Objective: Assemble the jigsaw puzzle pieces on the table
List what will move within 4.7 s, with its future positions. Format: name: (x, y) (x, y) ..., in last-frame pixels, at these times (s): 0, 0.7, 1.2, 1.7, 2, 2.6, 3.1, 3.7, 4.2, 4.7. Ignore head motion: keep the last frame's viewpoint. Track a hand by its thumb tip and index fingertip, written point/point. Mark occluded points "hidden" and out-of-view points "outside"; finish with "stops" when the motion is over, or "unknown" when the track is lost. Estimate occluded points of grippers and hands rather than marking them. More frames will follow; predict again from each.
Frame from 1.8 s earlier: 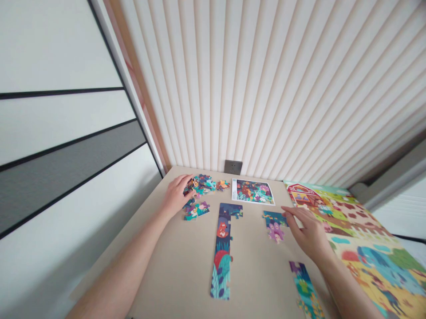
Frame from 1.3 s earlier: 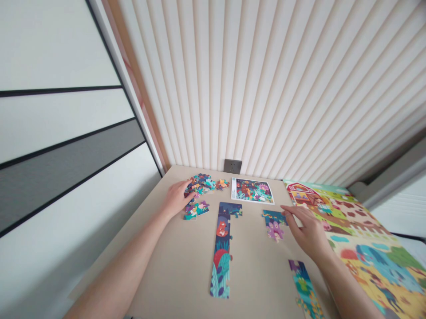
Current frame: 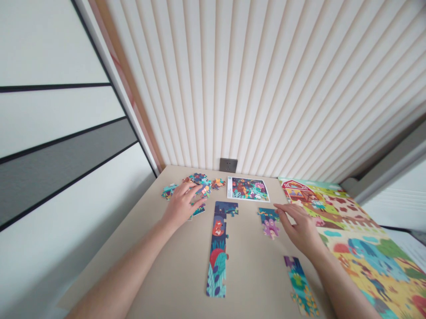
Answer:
blue puzzle piece with orange striped figure: hidden (234, 233) (246, 233) (249, 223) (249, 233) (249, 235) (248, 235) (245, 242) stops
left hand: (204, 199)/(203, 187) (243, 247)/(236, 234) (235, 243)/(242, 240) (225, 229)/(230, 216) (225, 230)/(231, 217) (184, 184)/(185, 179) (187, 186)/(187, 181) (187, 185)/(185, 184) (187, 185)/(183, 187) (187, 187)/(181, 190)
right hand: (280, 212)/(274, 207) (244, 247)/(235, 232) (253, 230)/(247, 230) (254, 234)/(248, 227) (255, 242)/(248, 239) (254, 243)/(249, 241) (253, 243)/(249, 241) (250, 250)/(243, 246) (264, 229)/(258, 219) (267, 231)/(264, 217)

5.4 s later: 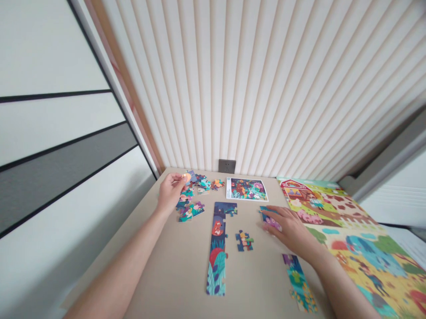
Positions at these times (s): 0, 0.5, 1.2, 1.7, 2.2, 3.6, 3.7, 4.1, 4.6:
dark blue puzzle piece with yellow moon: (189, 177) (236, 223) (246, 212) (243, 211) stops
left hand: (188, 179)/(184, 177) (239, 228)/(238, 226) (224, 222)/(229, 213) (224, 222)/(229, 213) (224, 222)/(229, 213) (200, 201)/(204, 198) (189, 194)/(192, 191) (170, 189)/(170, 187) (154, 188)/(154, 187)
right hand: (266, 225)/(262, 213) (242, 230)/(239, 234) (253, 214)/(251, 201) (247, 213)/(246, 211) (243, 216)/(237, 212) (264, 220)/(257, 216) (266, 218)/(260, 216) (276, 212)/(271, 210) (256, 252)/(245, 233)

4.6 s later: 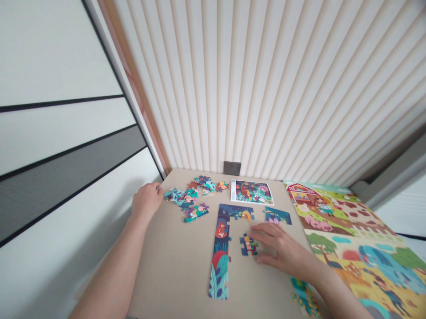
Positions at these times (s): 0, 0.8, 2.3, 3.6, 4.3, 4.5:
puzzle piece with white rabbit: (191, 214) (191, 214) (194, 215) (193, 217) (195, 217) (205, 218)
left hand: (161, 188)/(161, 187) (178, 193)/(176, 195) (199, 224)/(201, 212) (196, 224)/(200, 215) (199, 225)/(203, 214) (207, 225)/(214, 212)
right hand: (260, 257)/(249, 237) (261, 251)/(254, 242) (286, 213)/(282, 213) (284, 215)/(281, 214) stops

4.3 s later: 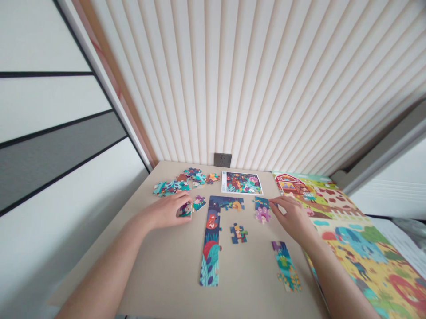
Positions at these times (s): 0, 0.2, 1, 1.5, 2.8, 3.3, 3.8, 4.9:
puzzle piece with white rabbit: (185, 210) (196, 210) (221, 232) (242, 265) (260, 268) stops
left hand: (189, 218)/(193, 207) (198, 217)/(204, 204) (225, 247)/(230, 223) (249, 283)/(251, 251) (236, 242)/(241, 232) (219, 217)/(224, 210) (176, 186)/(178, 186) (198, 208)/(200, 199)
right hand: (271, 204)/(268, 204) (271, 204)/(268, 204) (270, 205)/(267, 205) (269, 206)/(265, 206) (279, 286)/(268, 263) (271, 234)/(266, 214) (270, 224)/(263, 206) (278, 216)/(270, 210)

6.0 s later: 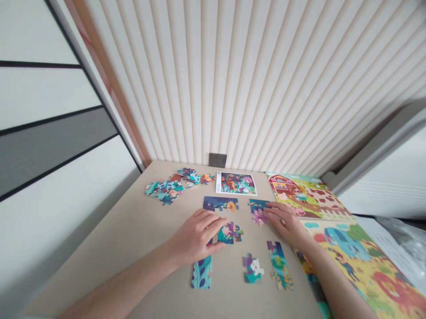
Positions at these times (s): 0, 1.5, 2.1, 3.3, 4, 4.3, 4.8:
teal and purple flower puzzle piece: (227, 234) (239, 271) stops
left hand: (223, 243)/(229, 223) (235, 289)/(239, 261) (237, 290)/(242, 256) (238, 292)/(242, 259) (182, 272)/(190, 255) (182, 270)/(189, 257) (180, 271)/(189, 260)
right hand: (271, 216)/(264, 212) (260, 285)/(250, 264) (257, 283)/(250, 267) (252, 278)/(251, 266) (257, 288)/(244, 276) (256, 289)/(247, 273) (236, 241)/(230, 233)

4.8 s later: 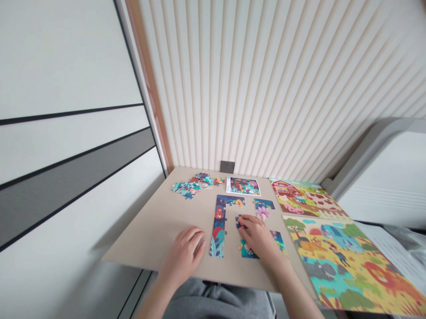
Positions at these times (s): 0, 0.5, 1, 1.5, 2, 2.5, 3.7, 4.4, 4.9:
orange and maroon puzzle piece: (218, 181) (218, 181) (218, 181) (220, 180) (219, 181) (220, 179) (203, 199) stops
left hand: (202, 242)/(208, 236) (200, 235)/(206, 229) (216, 186)/(217, 181) (220, 184)/(219, 177) (219, 184)/(219, 179) (219, 182)/(221, 177) (201, 202)/(205, 193) (200, 194)/(202, 192) (199, 195)/(201, 192)
right hand: (244, 227)/(239, 222) (245, 224)/(241, 219) (256, 223)/(250, 221) (255, 226)/(250, 223) (254, 226)/(249, 223) (248, 230)/(241, 225) (245, 220)/(240, 216) (240, 218)/(235, 217) (237, 218)/(233, 218)

